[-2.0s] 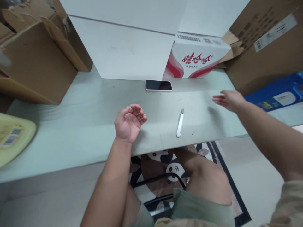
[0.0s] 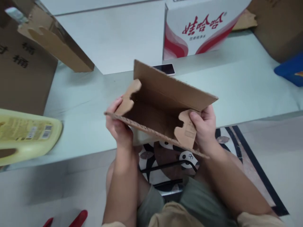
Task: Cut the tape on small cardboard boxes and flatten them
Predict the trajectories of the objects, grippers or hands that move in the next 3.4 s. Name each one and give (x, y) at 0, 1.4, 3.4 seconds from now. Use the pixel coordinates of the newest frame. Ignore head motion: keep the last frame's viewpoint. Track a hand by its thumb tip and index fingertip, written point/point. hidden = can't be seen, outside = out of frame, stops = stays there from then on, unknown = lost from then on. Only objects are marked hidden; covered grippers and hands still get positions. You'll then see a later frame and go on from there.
small brown cardboard box: (160, 110) (180, 125) (182, 104)
left hand: (114, 111)/(125, 101) (145, 114)/(138, 96) unknown
right hand: (189, 111)/(196, 98) (208, 125)/(197, 116) (192, 129)/(183, 115)

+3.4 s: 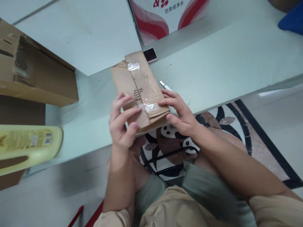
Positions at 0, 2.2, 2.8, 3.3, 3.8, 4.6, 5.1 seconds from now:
small brown cardboard box: (140, 91) (138, 92) (114, 83) (119, 82) (131, 86) (140, 94) (133, 113)
white utility knife: (166, 86) (210, 100) (179, 75) stops
right hand: (165, 116)/(157, 103) (229, 103)/(210, 100) (164, 102)/(161, 96) (146, 97)/(145, 80) (157, 103)/(156, 92) (177, 80)/(172, 80) (168, 90)/(170, 96)

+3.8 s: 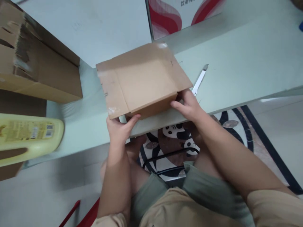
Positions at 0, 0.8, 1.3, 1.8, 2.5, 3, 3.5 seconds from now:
small brown cardboard box: (142, 81) (151, 90) (142, 110) (149, 122) (121, 86) (252, 8) outside
left hand: (139, 114)/(128, 109) (127, 113)/(125, 115) (98, 104)/(106, 112) (124, 112)/(125, 113) (87, 102)/(90, 101) (94, 104)/(100, 100) (95, 97)/(107, 99)
right hand: (168, 101)/(166, 90) (193, 77)/(185, 77) (182, 87)/(181, 94) (182, 88)/(180, 86) (198, 71)/(190, 81) (258, 81)/(258, 97) outside

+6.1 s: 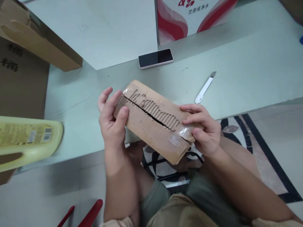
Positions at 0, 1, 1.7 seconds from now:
small brown cardboard box: (156, 121) (143, 94) (146, 121)
left hand: (127, 108)/(120, 93) (98, 105)/(107, 99) (119, 116)/(112, 97)
right hand: (190, 129)/(181, 124) (182, 128)/(164, 112) (174, 138)/(162, 122)

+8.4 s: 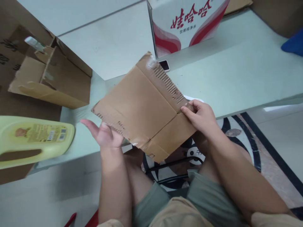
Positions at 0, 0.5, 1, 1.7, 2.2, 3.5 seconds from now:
small brown cardboard box: (144, 108) (146, 94) hidden hidden hidden hidden
small brown cardboard box: (57, 77) (57, 77) (57, 77) (57, 77) (57, 77) (161, 109)
left hand: (103, 113)/(114, 108) (107, 108)/(109, 105) (138, 107)/(144, 108) (121, 108)/(130, 111) (89, 119)/(102, 120) (73, 141)/(99, 115)

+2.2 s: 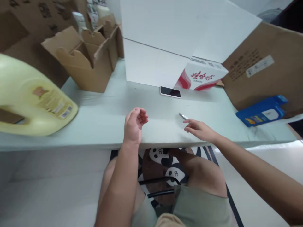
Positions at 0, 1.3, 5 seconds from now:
small brown cardboard box: (85, 64) (172, 122) (148, 122)
left hand: (139, 107)/(142, 112) (141, 118)/(149, 108) unknown
right hand: (185, 128)/(182, 124) (197, 122)/(195, 113) (205, 132)/(191, 123)

